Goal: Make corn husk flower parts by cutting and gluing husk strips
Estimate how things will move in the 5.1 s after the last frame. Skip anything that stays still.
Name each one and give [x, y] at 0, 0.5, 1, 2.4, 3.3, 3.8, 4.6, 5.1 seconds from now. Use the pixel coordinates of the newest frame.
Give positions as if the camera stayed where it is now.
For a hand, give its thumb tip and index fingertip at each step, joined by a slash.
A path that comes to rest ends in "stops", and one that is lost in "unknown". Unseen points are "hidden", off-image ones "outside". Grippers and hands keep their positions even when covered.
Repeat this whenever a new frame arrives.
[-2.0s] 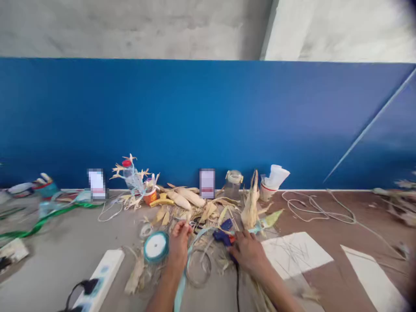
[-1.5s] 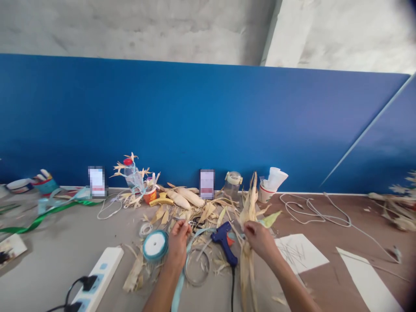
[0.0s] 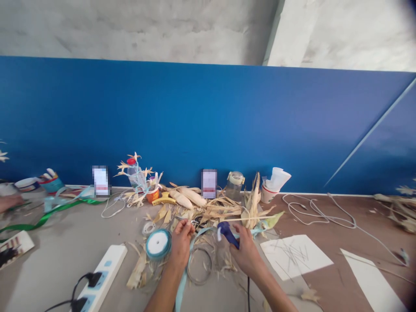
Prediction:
blue hot glue gun: [228, 234] [231, 231] [215, 230] [217, 232] [221, 229] stops
right hand: [234, 245]/[231, 226] [229, 240]/[222, 243] [211, 241]/[209, 241] [216, 242]/[212, 235] [229, 235]/[226, 220] [202, 228]/[195, 223] [198, 235]/[191, 225] [199, 238]/[192, 225]

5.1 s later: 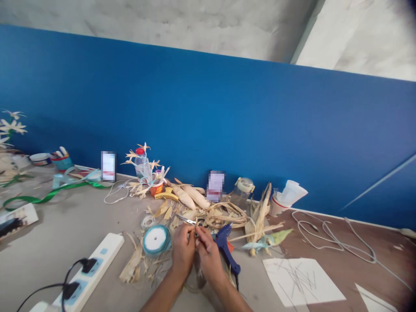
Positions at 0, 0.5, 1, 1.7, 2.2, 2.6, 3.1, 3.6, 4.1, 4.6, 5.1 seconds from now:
small husk flower part with thin strip: [195, 227] [195, 227] [194, 224] [194, 225] [197, 226] [200, 226] [202, 228] [205, 230] [206, 230] [197, 224] [195, 224]
left hand: [194, 230]/[196, 232] [194, 231]/[196, 233] [194, 228]/[195, 230] [194, 224]/[192, 224] [197, 227]/[195, 226] [200, 229]/[198, 228] [201, 231]/[199, 230] [206, 235]/[204, 237] [204, 235]/[202, 237] [193, 224]/[191, 224] [193, 223]/[191, 223]
right hand: [198, 241]/[192, 226] [198, 240]/[191, 228] [195, 240]/[192, 226] [196, 236]/[194, 226] [199, 235]/[197, 227] [207, 225]/[205, 225] [207, 227]/[207, 233] [207, 227]/[206, 232] [211, 225]/[213, 231] [212, 223]/[211, 228] [200, 228]/[195, 230]

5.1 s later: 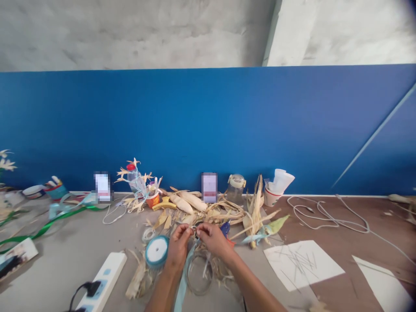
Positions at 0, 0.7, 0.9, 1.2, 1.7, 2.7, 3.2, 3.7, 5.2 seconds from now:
right hand: [199, 232]/[195, 235] [195, 234]/[191, 232] [195, 232]/[193, 231] [197, 232]/[195, 233] [213, 225]/[207, 222] [212, 234]/[205, 236] [208, 243]/[206, 243] [205, 226]/[206, 233] [204, 228]/[201, 234]

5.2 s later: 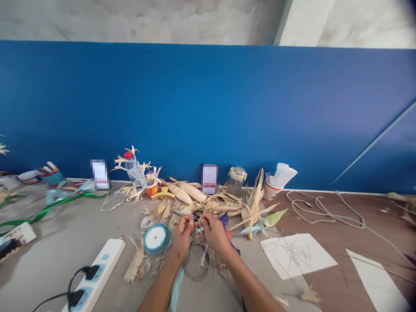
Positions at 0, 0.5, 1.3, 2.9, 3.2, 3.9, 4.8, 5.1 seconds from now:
small husk flower part with thin strip: [196, 222] [195, 222] [196, 221] hidden hidden [182, 218] [174, 216] [174, 215]
black-handled scissors: hidden hidden hidden [194, 216] [195, 217] [200, 224] [194, 242] [194, 242]
right hand: [203, 219]/[199, 224] [201, 224]/[197, 213] [195, 228]/[194, 222] [195, 218]/[193, 216] [198, 219]/[192, 214] [194, 232]/[194, 219] [195, 248]/[191, 238] [194, 249]/[190, 238]

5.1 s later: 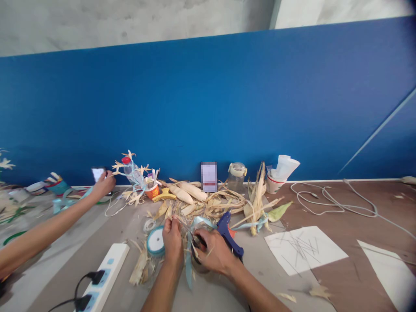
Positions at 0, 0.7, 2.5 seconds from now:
black-handled scissors: [196, 243] [196, 243] [207, 229]
right hand: [197, 250]/[192, 238] [196, 247]/[191, 239] [198, 229]/[203, 219]

